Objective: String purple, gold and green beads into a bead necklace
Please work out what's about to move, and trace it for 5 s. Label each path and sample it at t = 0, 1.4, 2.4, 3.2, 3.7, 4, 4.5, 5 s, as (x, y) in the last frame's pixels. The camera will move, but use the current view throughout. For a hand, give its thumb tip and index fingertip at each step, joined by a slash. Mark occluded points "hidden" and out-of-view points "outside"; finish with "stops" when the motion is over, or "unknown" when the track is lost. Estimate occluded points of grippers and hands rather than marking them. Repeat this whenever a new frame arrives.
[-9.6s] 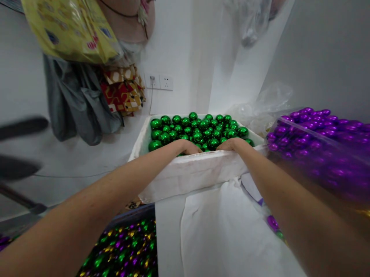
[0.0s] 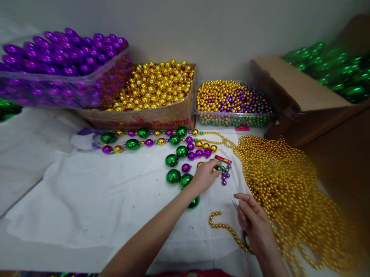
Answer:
long beading needle: (235, 181) (219, 201) (227, 191) (220, 196) (216, 191) stops
small green bead: hidden (202, 177) (231, 202) (231, 211) (225, 204) (227, 205) (224, 204) (225, 201)
left hand: (221, 172)/(223, 170) (201, 177)/(206, 174) (210, 170)/(206, 167) (201, 174)/(200, 163) (203, 177)/(199, 164) (206, 178)/(202, 165) (200, 173)/(201, 166) (200, 172)/(200, 166)
right hand: (241, 200)/(236, 197) (232, 222)/(229, 220) (234, 210)/(231, 209) (235, 220)/(233, 219) (228, 211)/(226, 211) (229, 214)/(227, 213) (225, 213)/(224, 211) (227, 210)/(225, 209)

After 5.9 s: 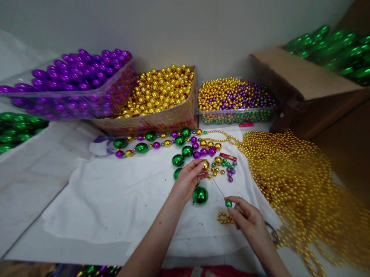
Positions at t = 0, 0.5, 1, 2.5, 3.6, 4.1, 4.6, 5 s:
long beading needle: (219, 189) (222, 189) (222, 189) (222, 184) (208, 183) (209, 181) (200, 177) (201, 184)
small green bead: (228, 203) (232, 201) (230, 201) (243, 219) hidden hidden (210, 228) (210, 228)
medium gold bead: (204, 165) (200, 163) (210, 171) (204, 173) (206, 175) (207, 174) (210, 185) (219, 210)
left hand: (204, 165)/(205, 162) (198, 163)/(198, 158) (210, 174)/(213, 167) (199, 174)/(203, 172) (201, 176)/(207, 173) (202, 176)/(207, 174) (200, 171)/(206, 173) (200, 174)/(207, 175)
right hand: (228, 207)/(224, 202) (233, 206)/(229, 201) (226, 210)/(225, 194) (256, 195)/(253, 194) (220, 195)/(209, 188) (218, 192)/(208, 185) (245, 204)/(243, 199) (252, 202)/(246, 192)

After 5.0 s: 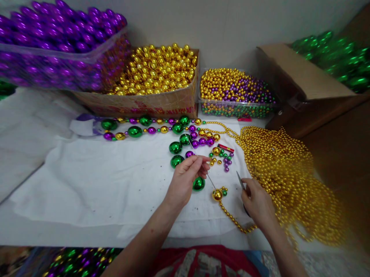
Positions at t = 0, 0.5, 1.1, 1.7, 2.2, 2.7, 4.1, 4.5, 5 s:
large green bead: (199, 183) (199, 183) (199, 183) (199, 183) (199, 183) (199, 183) (199, 183) (197, 184) (181, 157)
long beading needle: (204, 169) (203, 165) (231, 164) (252, 163) (244, 166) (227, 178) (212, 164) (226, 168) (208, 175)
medium gold bead: (217, 195) (220, 199) (221, 203) (221, 206) stops
small purple bead: hidden hidden hidden hidden (216, 159) (204, 155) (225, 199) stops
left hand: (203, 159)/(209, 161) (205, 160)/(209, 163) (229, 205)/(231, 204) (226, 175)/(230, 175) (216, 157)/(219, 154) (202, 156)/(204, 155) (207, 165)/(210, 162) (204, 194)/(203, 179) (174, 155)/(183, 155)
right hand: (245, 190)/(240, 181) (220, 191)/(215, 189) (252, 167)/(249, 167) (253, 181)/(250, 179) (253, 184)/(247, 182) (243, 196)/(236, 192) (229, 180)/(230, 181) (231, 183)/(229, 181) (225, 199)/(222, 194)

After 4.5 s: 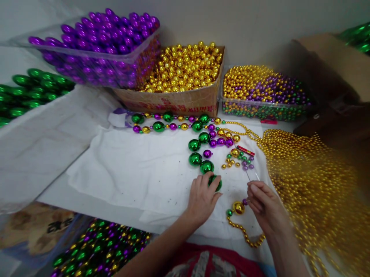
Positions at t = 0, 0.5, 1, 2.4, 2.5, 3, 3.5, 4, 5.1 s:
large green bead: (214, 183) (202, 155) (199, 155) (207, 162) (206, 162) (213, 162) (217, 165) (222, 167) (226, 194)
long beading needle: (247, 171) (228, 176) (225, 185) (230, 183) (233, 183) (242, 173) (238, 177) (242, 177) hidden
left hand: (221, 194)/(221, 179) (195, 151)/(203, 153) (192, 153)/(199, 153) (206, 164)/(207, 155) (207, 164)/(206, 155) (212, 163)/(213, 159) (209, 160)/(219, 164) (213, 162)/(223, 165) (217, 173)/(234, 170)
right hand: (252, 188)/(250, 186) (246, 203)/(241, 198) (244, 208)/(241, 203) (241, 200)/(240, 197) (244, 198)/(246, 195) (262, 184)/(259, 183) (261, 195)/(250, 186) (259, 191)/(249, 183) (244, 199)/(236, 194)

